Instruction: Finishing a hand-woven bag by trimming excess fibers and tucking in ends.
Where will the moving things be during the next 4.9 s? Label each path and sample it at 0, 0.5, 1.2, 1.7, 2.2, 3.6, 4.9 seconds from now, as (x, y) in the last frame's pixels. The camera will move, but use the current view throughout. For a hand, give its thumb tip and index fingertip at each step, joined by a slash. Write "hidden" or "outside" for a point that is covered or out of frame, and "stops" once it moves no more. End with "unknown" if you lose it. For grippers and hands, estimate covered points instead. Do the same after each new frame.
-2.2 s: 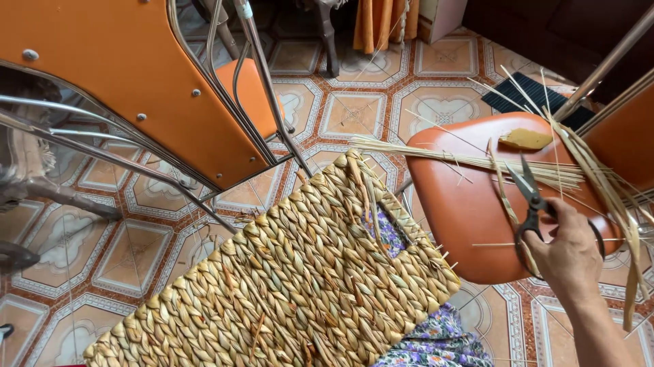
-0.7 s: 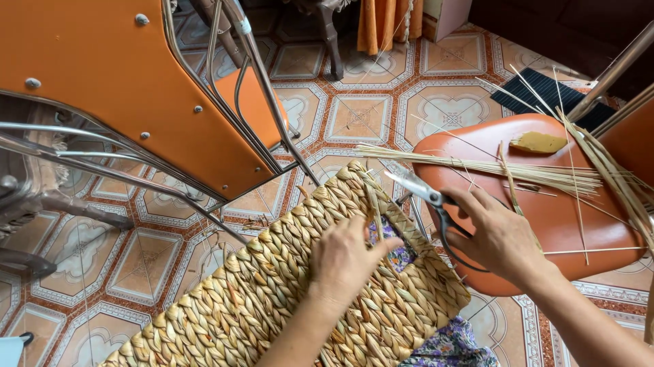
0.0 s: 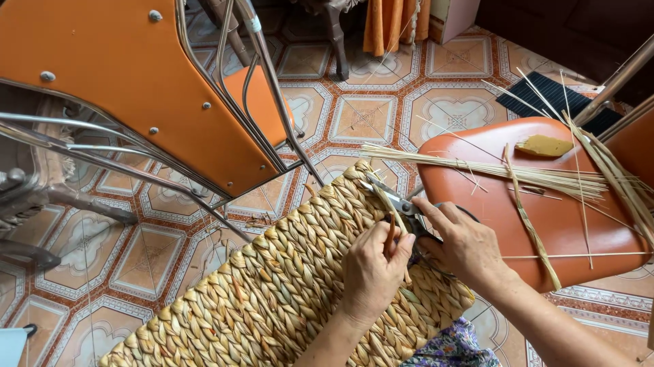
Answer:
black-handled scissors: (409, 210) (408, 218) (357, 210) (382, 206) (433, 230) (430, 222) (450, 254)
long excess fiber strand: (394, 219) (265, 165) (301, 179) (230, 170) (87, 307) hidden hidden
left hand: (411, 236)/(398, 246) (279, 184)/(279, 181) (315, 188)/(311, 194) (250, 186)/(259, 188) (96, 326)/(51, 338) (357, 221)/(363, 212) (368, 287)/(370, 267)
right hand: (421, 241)/(418, 198) (419, 245)/(414, 195) (376, 238)/(357, 197) (394, 237)/(382, 198) (450, 261)/(442, 221) (445, 250)/(430, 210) (467, 284)/(452, 242)

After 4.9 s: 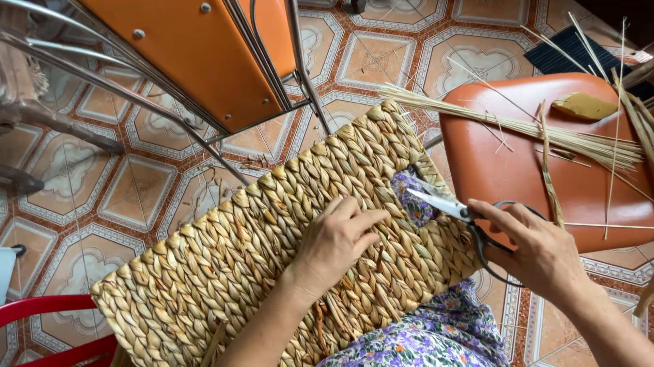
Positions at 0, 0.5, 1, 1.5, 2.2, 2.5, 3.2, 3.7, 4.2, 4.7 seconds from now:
black-handled scissors: (466, 214) (418, 233) (419, 232) (418, 242) (392, 238) (395, 239) (375, 231) (388, 222) (353, 221) (333, 222)
left hand: (378, 238)/(383, 218) (367, 215)/(365, 212) (360, 202)/(361, 202) (345, 231)/(343, 231) (342, 226)/(341, 222) (330, 222)/(332, 221) (315, 235)/(316, 233) (235, 222)/(240, 222) (277, 208)/(267, 211) (278, 215)/(274, 216)
right hand: (478, 245)/(472, 201) (442, 269)/(417, 219) (442, 264)/(418, 220) (441, 271)/(417, 225) (419, 270)/(388, 223) (424, 268)/(395, 223) (406, 257)/(369, 216) (415, 252)/(380, 209) (384, 246)/(346, 206) (363, 247)/(325, 208)

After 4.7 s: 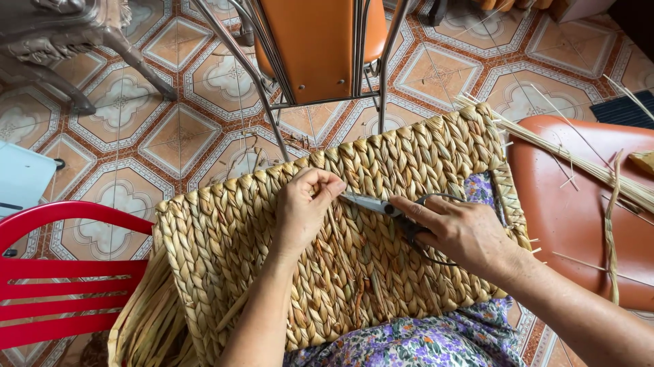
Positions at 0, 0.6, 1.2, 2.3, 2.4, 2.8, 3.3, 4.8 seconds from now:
black-handled scissors: (393, 210) (413, 193) (411, 188) (495, 274) (487, 274) (475, 273) (490, 275) (490, 286)
left hand: (343, 189)/(339, 189) (348, 171)/(338, 135) (351, 187)/(351, 160) (424, 241)/(416, 220) (434, 248)/(421, 232) (435, 244)/(425, 237) (401, 253)/(402, 245) (426, 260)/(428, 256)
right hand: (416, 241)/(391, 193) (439, 224)/(411, 180) (452, 207)/(399, 181) (506, 307)/(502, 257) (495, 308)/(491, 259) (494, 309)/(478, 256) (503, 308)/(494, 255) (500, 318)/(495, 267)

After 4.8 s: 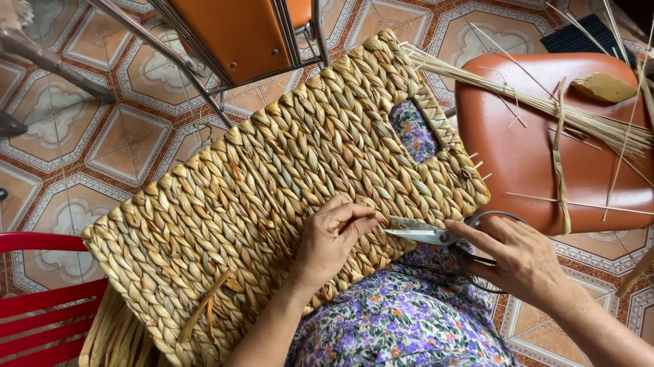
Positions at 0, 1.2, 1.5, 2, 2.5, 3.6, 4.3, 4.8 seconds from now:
black-handled scissors: (447, 238) (418, 239) (403, 236) (413, 234) (414, 246) (461, 241) (440, 240) (406, 225)
left hand: (375, 224)/(377, 220) (345, 225)/(338, 217) (350, 232)/(345, 227) (331, 232)/(329, 229) (347, 240)/(338, 240) (389, 250)/(389, 240) (145, 265)/(134, 257) (333, 253)/(337, 249)
right hand: (460, 265)/(447, 218) (437, 265)/(407, 216) (432, 262)/(395, 215) (439, 264)/(409, 217) (444, 272)/(408, 225) (472, 270)/(464, 226) (462, 269)/(441, 221) (430, 254)/(402, 208)

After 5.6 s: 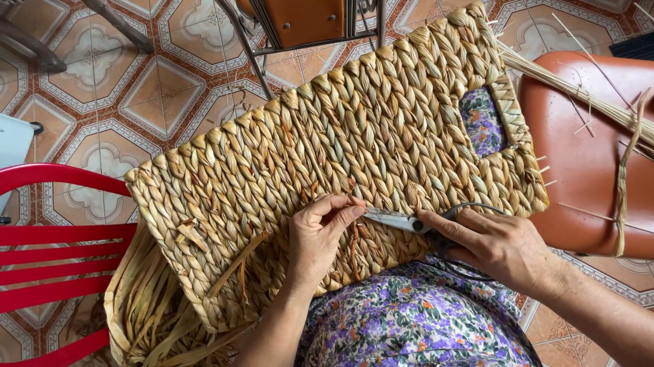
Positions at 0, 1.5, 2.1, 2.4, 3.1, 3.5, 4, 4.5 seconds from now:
black-handled scissors: (421, 225) (426, 236) (428, 230) (428, 226) (447, 248) (432, 255) (433, 253) (429, 240)
short brown fiber scrap: hidden (359, 255) (359, 255) (359, 255) (359, 255) (359, 255) (359, 255) (350, 225)
left hand: (359, 212)/(361, 205) (331, 210)/(323, 201) (346, 196)/(343, 186) (347, 195)/(344, 189) (367, 242)/(364, 223) (364, 238)/(358, 235) (328, 218)/(328, 218) (346, 238)/(348, 234)
right hand: (446, 255)/(419, 209) (424, 264)/(409, 211) (429, 243)/(409, 213) (421, 244)/(402, 207) (474, 283)/(452, 233) (465, 290)/(435, 239) (465, 287)/(423, 237) (454, 266)/(422, 218)

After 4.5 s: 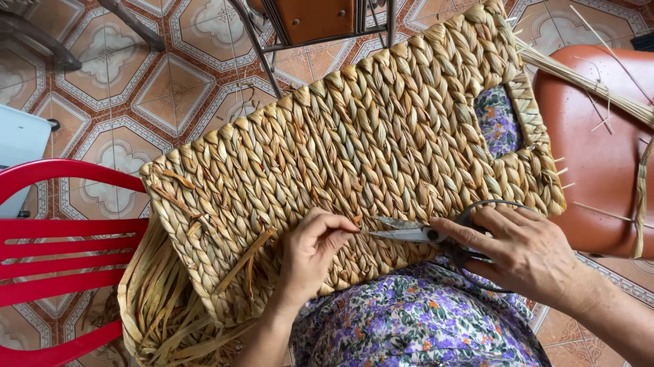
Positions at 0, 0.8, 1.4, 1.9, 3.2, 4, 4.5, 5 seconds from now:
black-handled scissors: (434, 236) (413, 217) (399, 187) (451, 232) (465, 214) (397, 226) (420, 240) (410, 238)
short brown fiber scrap: (355, 221) (315, 184) hidden hidden hidden hidden hidden hidden
left hand: (350, 234)/(353, 230) (305, 198)/(311, 194) (343, 275)/(331, 252) (364, 250)/(370, 223) (327, 228)/(324, 215) (342, 213)/(335, 210) (331, 234)/(328, 228) (337, 237)/(342, 224)
right hand: (460, 263)/(427, 214) (440, 248)/(409, 203) (429, 213)/(399, 173) (487, 263)/(447, 225) (482, 249)/(468, 204) (429, 254)/(392, 208) (458, 262)/(418, 225) (460, 258)/(411, 228)

